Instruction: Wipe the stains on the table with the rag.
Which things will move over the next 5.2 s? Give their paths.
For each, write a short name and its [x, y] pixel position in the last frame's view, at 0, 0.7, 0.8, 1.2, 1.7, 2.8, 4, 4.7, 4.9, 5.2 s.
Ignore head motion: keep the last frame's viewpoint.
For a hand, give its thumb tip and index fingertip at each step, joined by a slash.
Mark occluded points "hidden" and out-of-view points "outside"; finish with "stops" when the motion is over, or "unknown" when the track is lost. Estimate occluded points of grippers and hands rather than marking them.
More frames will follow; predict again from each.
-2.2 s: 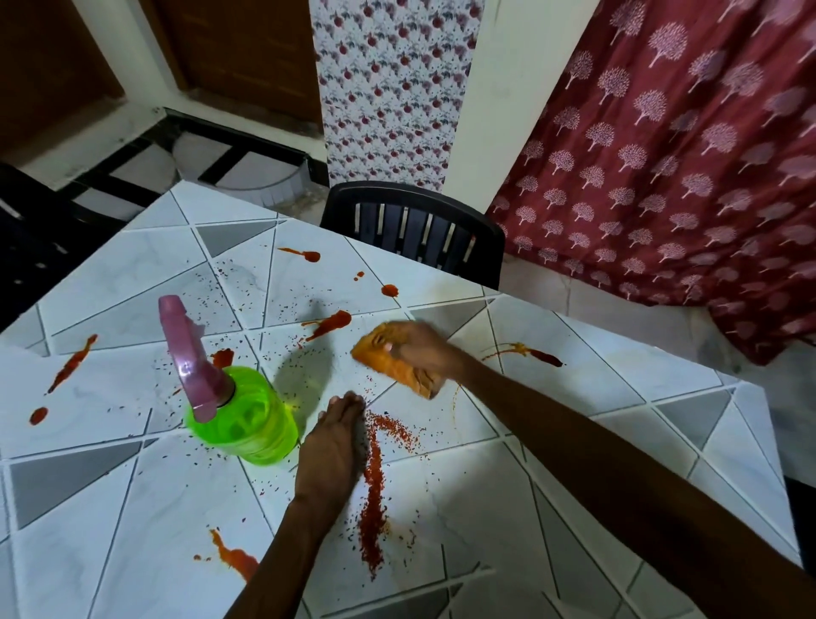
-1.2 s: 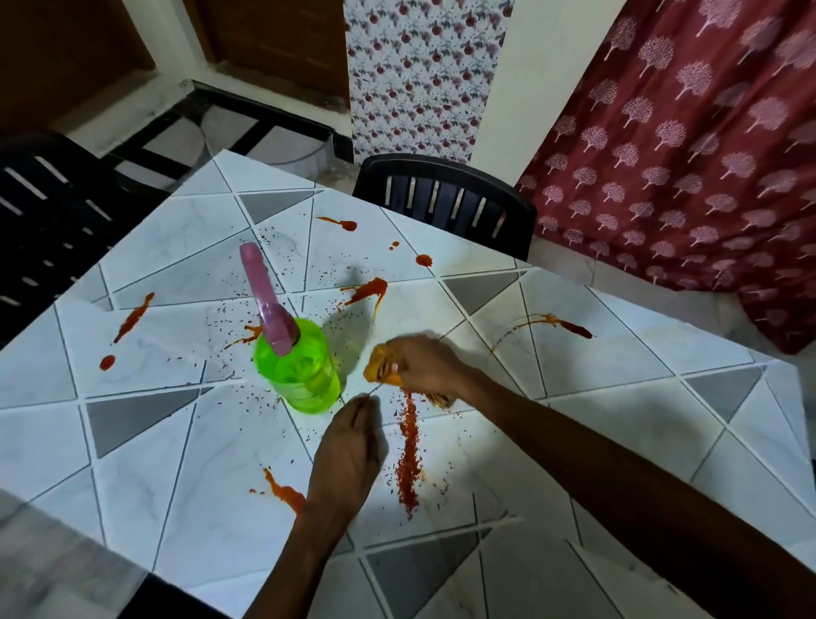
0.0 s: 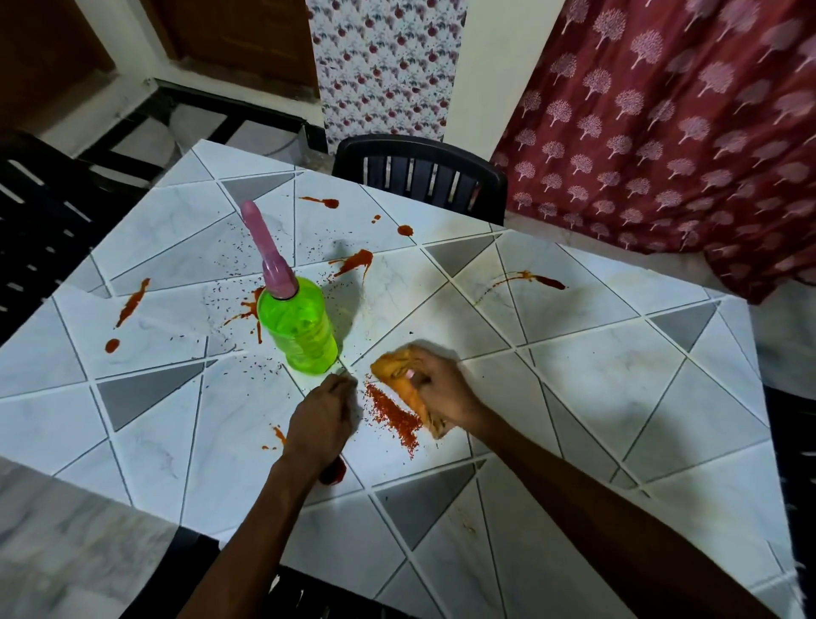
orange rag: [412, 387] [388, 378] [400, 387] [551, 362] [440, 397] [617, 352] [432, 372] [608, 558] [564, 549] [420, 452]
left hand: [354, 409]/[353, 390] [355, 408]/[352, 398] [351, 409]/[355, 385] [342, 415]/[354, 383] [347, 408]/[353, 384] [456, 373]/[442, 361] [379, 404]/[378, 377] [342, 424]/[337, 401] [335, 430]/[332, 407] [337, 438]/[336, 411]
right hand: [413, 383]/[398, 360] [392, 390]/[370, 368] [410, 393]/[393, 369] [557, 342]/[554, 326] [435, 390]/[428, 369] [619, 329]/[616, 323] [417, 352]/[417, 341] [632, 541]/[625, 527] [577, 526]/[579, 518] [429, 421]/[425, 406]

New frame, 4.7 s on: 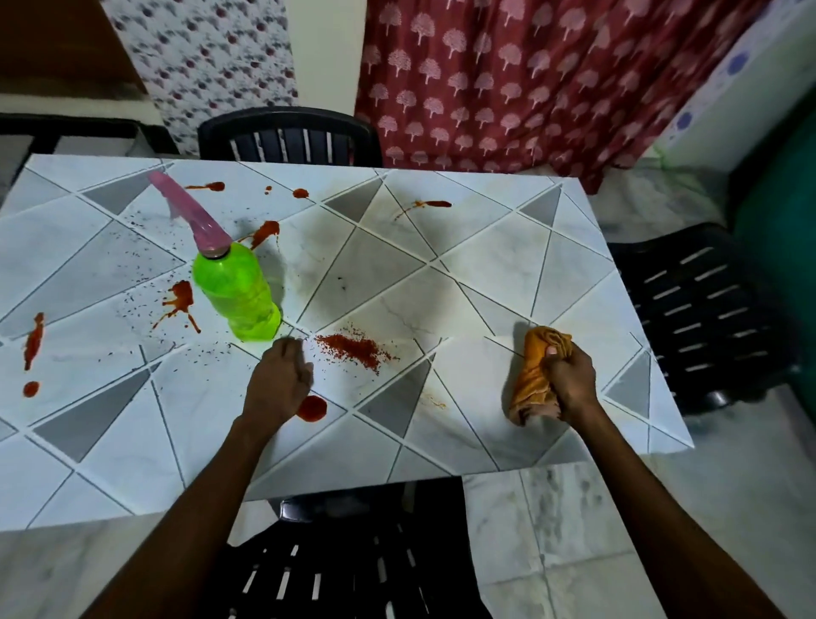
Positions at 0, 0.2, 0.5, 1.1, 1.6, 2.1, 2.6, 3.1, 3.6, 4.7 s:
orange rag: [537, 375] [508, 386] [382, 359] [473, 386] [349, 382] [349, 412] [295, 384] [335, 382] [460, 459] [433, 454]
green spray bottle with pink nozzle: [232, 279] [232, 279] [232, 279] [232, 279] [232, 279] [232, 279] [232, 279] [250, 274] [429, 315] [518, 344]
left hand: [308, 367]/[296, 353] [303, 375]/[292, 360] [308, 380]/[298, 362] [306, 361]/[296, 357] [270, 372]/[271, 373] [218, 396]/[224, 399] [211, 317]/[183, 279] [264, 298]/[248, 245] [438, 347]/[442, 284] [391, 352]/[391, 337]
right hand: [547, 354]/[542, 352] [511, 364]/[512, 362] [380, 332]/[373, 324] [477, 359]/[486, 347] [356, 358]/[363, 350] [355, 379]/[366, 373] [303, 357]/[311, 361] [357, 360]/[361, 362] [489, 446]/[468, 441] [454, 428]/[442, 430]

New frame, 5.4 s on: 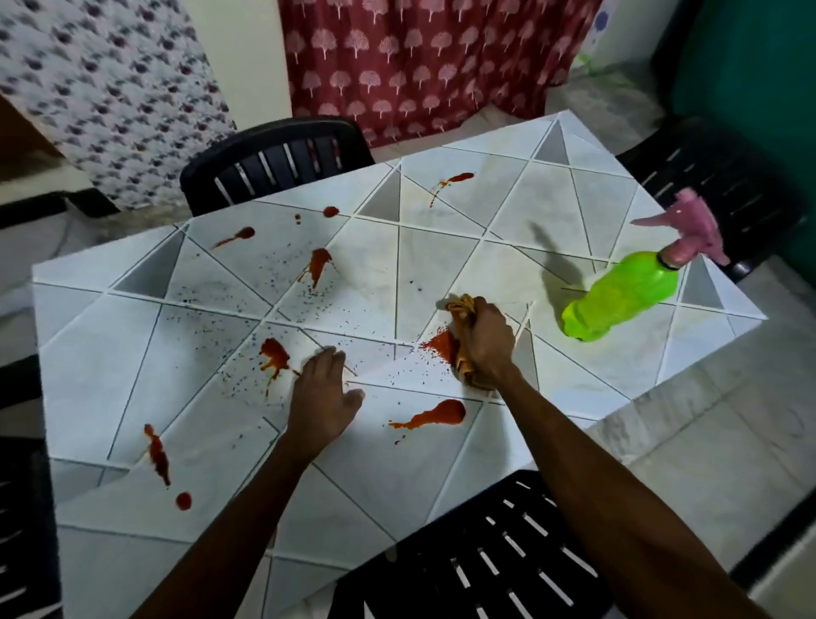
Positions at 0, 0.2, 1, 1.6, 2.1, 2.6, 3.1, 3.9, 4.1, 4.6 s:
orange rag: [465, 338] [402, 362] [427, 365] [311, 467] [421, 429] [452, 304] [324, 347] [381, 252] [318, 277] [313, 334]
left hand: [360, 393]/[338, 356] [329, 393]/[319, 370] [290, 428]/[282, 400] [265, 458]/[273, 421] [277, 458]/[278, 427] [261, 380]/[249, 359] [241, 366]/[237, 346] [220, 313]/[208, 293] [223, 323]/[207, 302] [228, 323]/[210, 296]
right hand: [460, 313]/[468, 313] [393, 331]/[393, 324] [422, 337]/[425, 327] [298, 456]/[304, 425] [415, 396]/[417, 380] [453, 281]/[454, 280] [310, 339]/[312, 325] [373, 227]/[381, 230] [306, 273]/[317, 270] [310, 317]/[295, 308]

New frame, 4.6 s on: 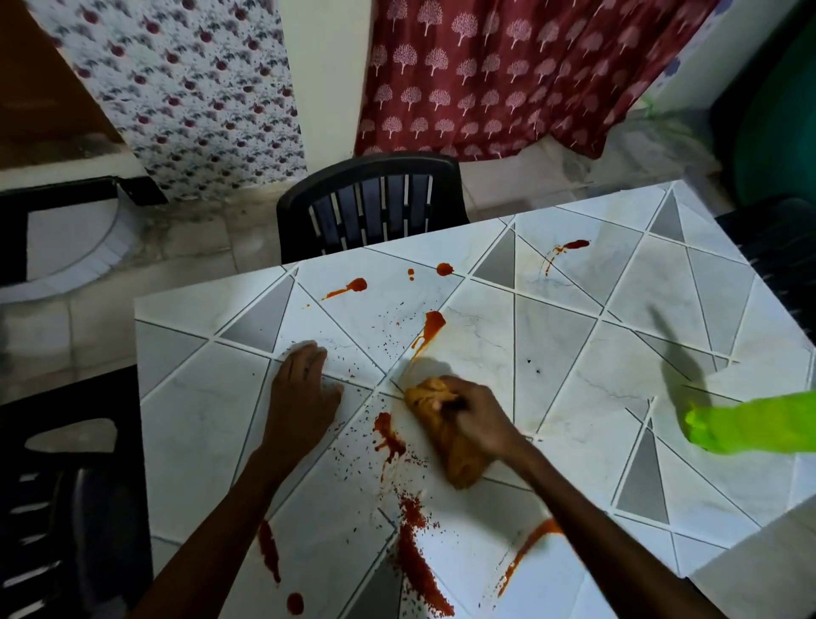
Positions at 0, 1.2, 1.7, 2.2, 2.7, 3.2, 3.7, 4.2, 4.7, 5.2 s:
orange rag: [446, 428] [410, 453] [376, 340] [379, 470] [325, 312] [268, 356] [354, 459] [255, 376] [242, 458] [359, 450]
left hand: [337, 389]/[320, 357] [315, 397]/[298, 367] [282, 419]/[257, 389] [270, 440]/[242, 410] [218, 429]/[189, 399] [212, 428]/[190, 400] [224, 459]/[238, 432] [198, 467]/[203, 453] [154, 516]/[151, 488] [246, 467]/[220, 438]
right hand: [445, 407]/[424, 392] [414, 460]/[398, 443] [355, 319]/[352, 301] [375, 481]/[366, 457] [302, 300]/[287, 290] [258, 362]/[241, 354] [349, 461]/[336, 451] [227, 370]/[217, 363] [256, 471]/[223, 467] [373, 444]/[341, 445]

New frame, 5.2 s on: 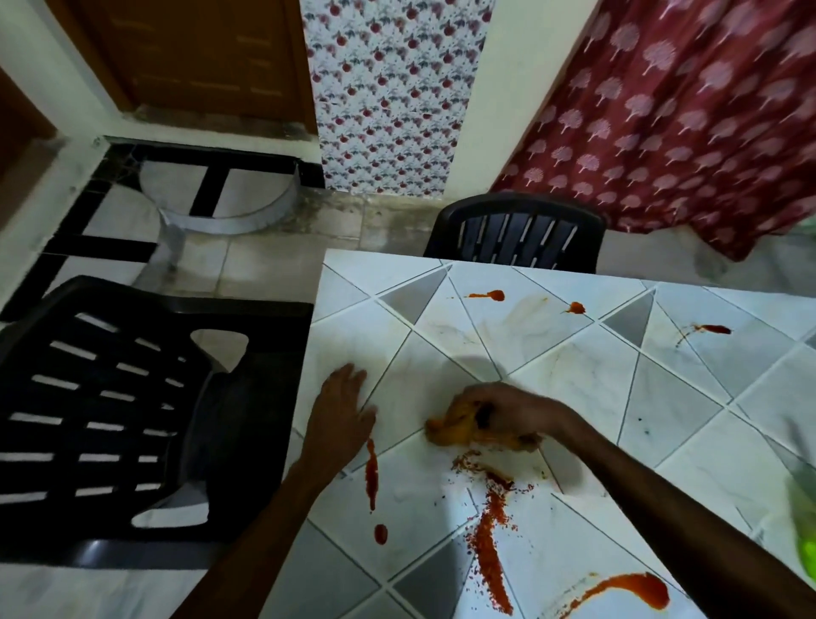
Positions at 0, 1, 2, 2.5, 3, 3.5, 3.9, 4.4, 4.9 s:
orange rag: [472, 429] [479, 439] [511, 465] [469, 570] [612, 487] [565, 473] [518, 587] [696, 544] [705, 520]
left hand: [375, 406]/[358, 376] [416, 431]/[393, 369] [390, 484]/[429, 439] [424, 474]/[431, 435] [443, 495]/[444, 455] [441, 502]/[443, 452] [445, 503]/[447, 456] [528, 508]/[534, 459] [524, 524]/[537, 465]
right hand: [487, 427]/[456, 419] [484, 451]/[462, 422] [497, 469]/[481, 445] [473, 604]/[441, 567] [616, 484]/[596, 451] [557, 476]/[541, 459] [528, 613]/[498, 553] [703, 520]/[690, 490] [699, 484]/[684, 479]

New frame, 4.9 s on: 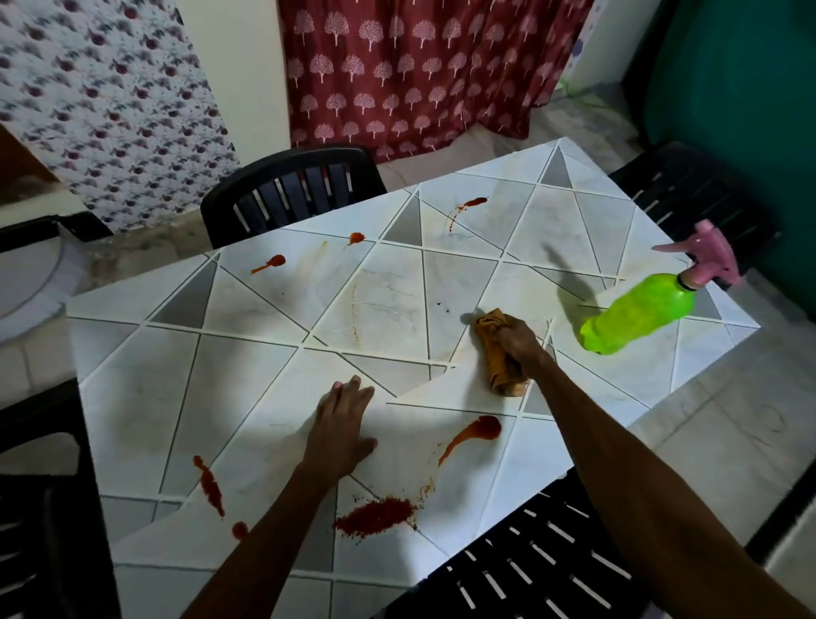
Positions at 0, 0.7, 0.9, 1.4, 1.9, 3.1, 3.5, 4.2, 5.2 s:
orange rag: [501, 352] [378, 517] [396, 498] [439, 519] [338, 564] [291, 563] [268, 418] [300, 486] [226, 414]
left hand: [376, 438]/[368, 385] [309, 482]/[320, 450] [300, 521]/[306, 487] outside/[270, 578] outside/[216, 616] [196, 613]/[196, 585] [197, 571]/[166, 538] [184, 563]/[165, 543] [179, 567]/[159, 533]
right hand: [485, 328]/[480, 330] [357, 510]/[345, 485] [381, 484]/[372, 448] [419, 495]/[420, 477] [318, 550]/[313, 533] [289, 573]/[274, 528] [247, 421]/[248, 387] [289, 492]/[275, 466] [222, 430]/[202, 414]

